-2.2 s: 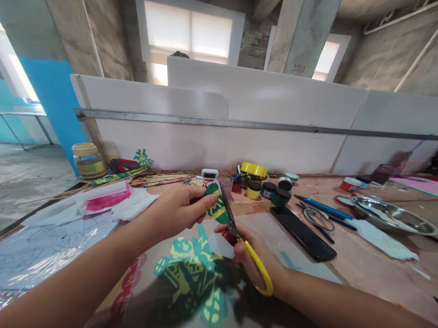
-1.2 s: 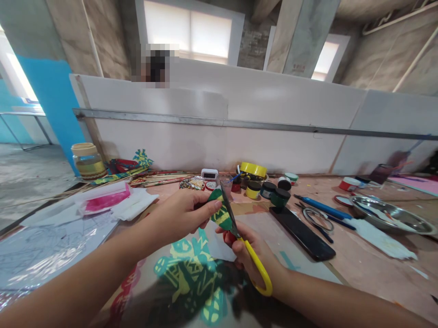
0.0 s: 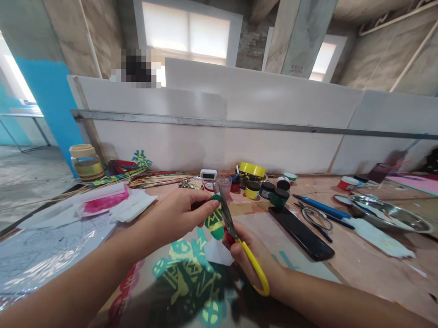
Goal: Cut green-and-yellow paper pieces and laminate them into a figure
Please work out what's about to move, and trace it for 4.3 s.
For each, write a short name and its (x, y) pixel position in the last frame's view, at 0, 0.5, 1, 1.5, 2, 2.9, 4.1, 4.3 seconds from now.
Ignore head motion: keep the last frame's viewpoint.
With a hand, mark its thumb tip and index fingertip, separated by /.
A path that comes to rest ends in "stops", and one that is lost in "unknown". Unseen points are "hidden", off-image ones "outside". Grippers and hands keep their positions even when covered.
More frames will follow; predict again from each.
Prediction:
green-and-yellow oval paper piece: (215, 218) (215, 220) (214, 221) (208, 220) (197, 209) (199, 214) (199, 212) (195, 208)
left hand: (218, 203)/(203, 220) (218, 206)/(204, 222) (218, 208)/(206, 224) (216, 206)/(198, 219) (212, 201)/(209, 207) (213, 204)/(210, 211) (214, 203)/(210, 210) (212, 203)/(207, 207)

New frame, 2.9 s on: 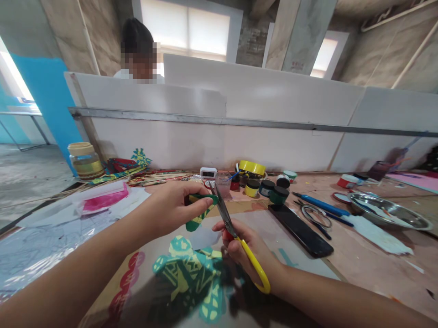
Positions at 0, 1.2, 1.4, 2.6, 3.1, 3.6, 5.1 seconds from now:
yellow-handled scissors: (237, 238) (237, 237) (236, 239) (229, 223) (224, 228) (239, 217) (242, 224)
green-and-yellow oval paper piece: (198, 211) (198, 210) (194, 206) (166, 193) (168, 207) (203, 209) (206, 217)
left hand: (212, 202)/(209, 209) (213, 200)/(209, 208) (211, 200)/(206, 204) (180, 191)/(176, 194) (178, 207)/(175, 208) (212, 211)/(210, 217) (217, 218)/(220, 221)
right hand: (229, 242)/(214, 232) (229, 240)/(214, 232) (226, 241)/(213, 234) (229, 226)/(224, 215) (232, 235)/(220, 223) (246, 225)/(236, 213) (236, 241)/(236, 220)

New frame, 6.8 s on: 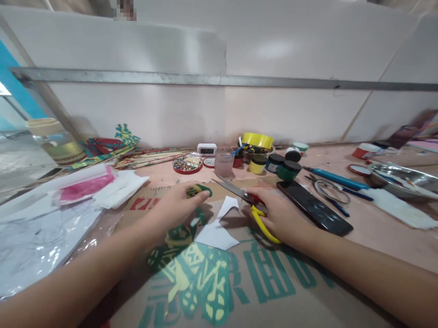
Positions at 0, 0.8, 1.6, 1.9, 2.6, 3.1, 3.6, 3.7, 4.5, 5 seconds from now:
yellow-handled scissors: (249, 200) (242, 197) (246, 194) (244, 193) (247, 193) (254, 203) (258, 198) (259, 197) (263, 209) (265, 226)
green-and-yellow oval paper piece: (198, 191) (188, 196) (172, 235) (172, 235) hidden hidden hidden hidden hidden hidden
white paper scrap: (217, 233) (217, 233) (217, 233) (217, 233) (219, 210) (212, 214) (207, 189) (205, 181) (162, 173) (169, 163)
translucent laminating sheet: (231, 255) (231, 255) (234, 264) (236, 271) stops
left hand: (209, 193)/(206, 203) (188, 197)/(186, 206) unknown
right hand: (247, 209)/(242, 196) (251, 205)/(236, 188) (255, 204)/(239, 184) (253, 204)/(237, 184) (250, 202)/(237, 184) (241, 214)/(240, 192) unknown

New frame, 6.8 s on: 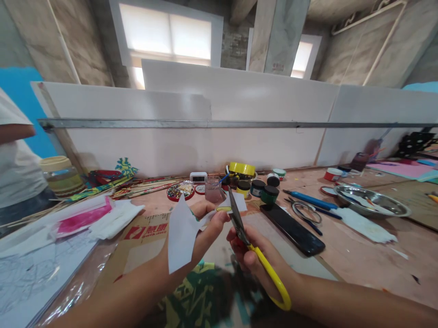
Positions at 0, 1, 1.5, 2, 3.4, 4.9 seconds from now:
white paper scrap: (182, 232) (178, 202) (182, 188) (195, 192) (198, 191) (215, 173)
left hand: (222, 213)/(222, 220) (219, 207)/(222, 211) (219, 203)/(219, 210) (217, 203)/(217, 212) (219, 205)/(221, 212) (223, 210)/(213, 224)

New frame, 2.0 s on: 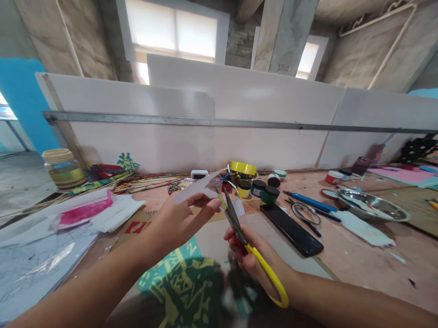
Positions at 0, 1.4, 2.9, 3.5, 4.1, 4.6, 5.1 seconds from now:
white paper scrap: (197, 189) (200, 187) (219, 170) (231, 170) (251, 196) (255, 195) (261, 206)
left hand: (219, 200)/(218, 209) (221, 202)/(222, 209) (225, 207)/(215, 220) (222, 207)/(218, 215) (221, 199)/(215, 206) (223, 207)/(218, 205) (221, 198)/(213, 207)

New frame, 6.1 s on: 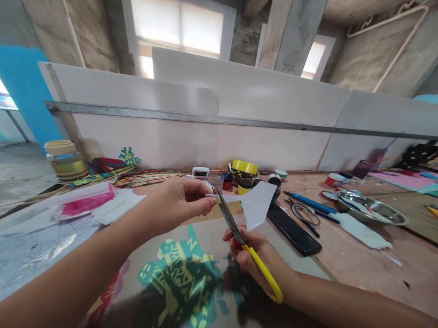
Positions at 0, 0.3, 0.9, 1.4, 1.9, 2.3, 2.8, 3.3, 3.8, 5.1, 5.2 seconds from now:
white paper scrap: (257, 203) (255, 201) (261, 207) (254, 205) (249, 221) stops
small yellow paper piece: hidden hidden hidden hidden (214, 191) (213, 197) (216, 190) (216, 193) (216, 193) (220, 200) (220, 200)
left hand: (221, 201)/(212, 210) (220, 203)/(211, 212) (221, 204)/(213, 212) (220, 201)/(212, 209) (218, 196)/(211, 204) (217, 203)/(210, 211) (222, 203)/(216, 213) (221, 205)/(215, 213) (220, 205)/(214, 213) (226, 208)/(220, 219) (227, 208)/(221, 219)
right hand: (239, 252)/(226, 245) (238, 251)/(225, 243) (236, 254)/(226, 244) (239, 255)/(226, 245) (240, 254)/(226, 246) (242, 256)/(225, 246) (243, 256)/(226, 243) (242, 256)/(226, 245) (241, 256)/(227, 247) (245, 260)/(225, 243) (244, 259)/(225, 243)

